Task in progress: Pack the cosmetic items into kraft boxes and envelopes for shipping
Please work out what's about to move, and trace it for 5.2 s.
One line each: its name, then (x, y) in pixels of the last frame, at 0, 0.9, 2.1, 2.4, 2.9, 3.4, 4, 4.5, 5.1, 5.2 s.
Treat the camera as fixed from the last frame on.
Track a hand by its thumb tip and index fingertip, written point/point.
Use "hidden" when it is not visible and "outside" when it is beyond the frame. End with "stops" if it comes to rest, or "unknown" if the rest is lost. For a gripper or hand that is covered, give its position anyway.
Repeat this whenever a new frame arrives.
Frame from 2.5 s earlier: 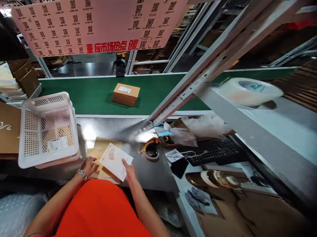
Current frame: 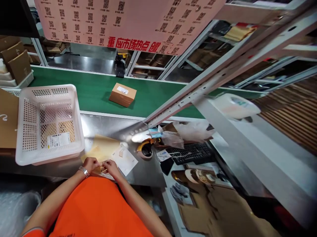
white flat cosmetic packet: (124, 159) (124, 159) (122, 166) (123, 166) (124, 166) (128, 169) (127, 171) (115, 172) (117, 165) (120, 165)
left hand: (99, 164)/(97, 166) (103, 162)/(101, 155) (101, 167)/(105, 160) (104, 169)/(108, 163) (112, 162)/(112, 158) (119, 164)/(118, 163) unknown
right hand: (102, 162)/(102, 165) (122, 161)/(129, 154) (120, 167)/(129, 160) (122, 165)/(123, 158) (124, 169)/(121, 162) (127, 172)/(124, 168) (125, 164)/(125, 158) (118, 173)/(117, 160) (118, 177)/(122, 159) (120, 175)/(124, 160)

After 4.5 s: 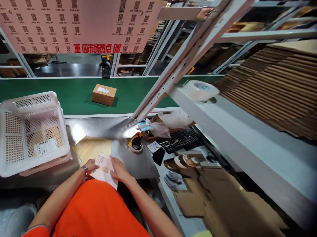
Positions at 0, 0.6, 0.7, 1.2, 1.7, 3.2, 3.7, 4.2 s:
white flat cosmetic packet: (105, 170) (108, 164) (110, 163) (106, 163) (103, 164) hidden hidden hidden
left hand: (102, 167)/(102, 166) (104, 161)/(103, 162) (100, 159)/(99, 159) (94, 161)/(94, 162) (97, 159)/(97, 161) unknown

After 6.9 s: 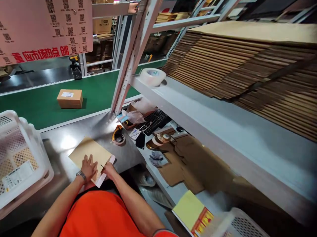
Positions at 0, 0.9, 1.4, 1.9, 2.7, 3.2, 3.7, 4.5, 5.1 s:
yellow kraft padded envelope: (92, 160) (92, 159) (85, 155) (90, 156) (89, 159) (89, 160) (88, 158) (89, 160) (92, 152)
white shipping label: (18, 176) (18, 176) (18, 176) (18, 176) (18, 176) (18, 176) (18, 176) (18, 176) (26, 171)
left hand: (96, 170)/(97, 162) (93, 179)/(100, 159) (92, 174)/(97, 157) (93, 176)/(98, 158) (95, 181)/(100, 159) (98, 178)/(102, 161) (106, 181)/(105, 166) (94, 192)/(96, 183) (18, 181)/(14, 172)
right hand: (100, 160)/(99, 160) (118, 158)/(117, 159) unknown

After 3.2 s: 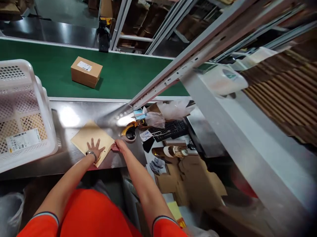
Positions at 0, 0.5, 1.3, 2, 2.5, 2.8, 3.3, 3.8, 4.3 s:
yellow kraft padded envelope: (93, 143) (92, 141) (94, 144) (98, 137) (99, 139) (101, 142) stops
white shipping label: (23, 140) (23, 140) (23, 140) (29, 138) (15, 131) (81, 159) (110, 168) (103, 153) (102, 151)
left hand: (97, 162)/(104, 147) (104, 168)/(107, 154) (94, 177)/(97, 168) (20, 145)/(16, 134) (10, 137)/(8, 138) (71, 162)/(67, 163) (112, 160)/(103, 159) (109, 159)/(104, 159) (109, 158)/(105, 159)
right hand: (111, 138)/(111, 139) (110, 139)/(109, 139) (105, 148)/(109, 140) (92, 147)/(101, 140) unknown

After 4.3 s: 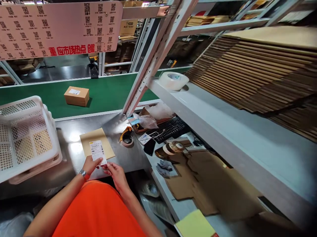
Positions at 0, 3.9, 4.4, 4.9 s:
white shipping label: (98, 153) hidden (101, 156) (102, 158)
left hand: (104, 158)/(102, 161) (82, 167)/(81, 173) (95, 167)/(89, 164) (96, 163)/(93, 164)
right hand: (107, 163)/(104, 164) (93, 157)/(92, 147) (110, 158)/(113, 148) (109, 154)/(106, 154)

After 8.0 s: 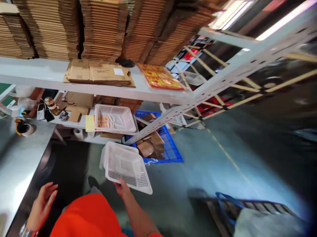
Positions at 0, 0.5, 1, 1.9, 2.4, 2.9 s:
flattened kraft box with white logo: hidden hidden hidden outside outside (6, 160)
left hand: (55, 193)/(52, 185) outside unknown
right hand: (118, 173)/(119, 174) (97, 165)/(96, 160) (33, 180)/(38, 178) outside (15, 154)/(21, 154) (7, 142)/(14, 144)

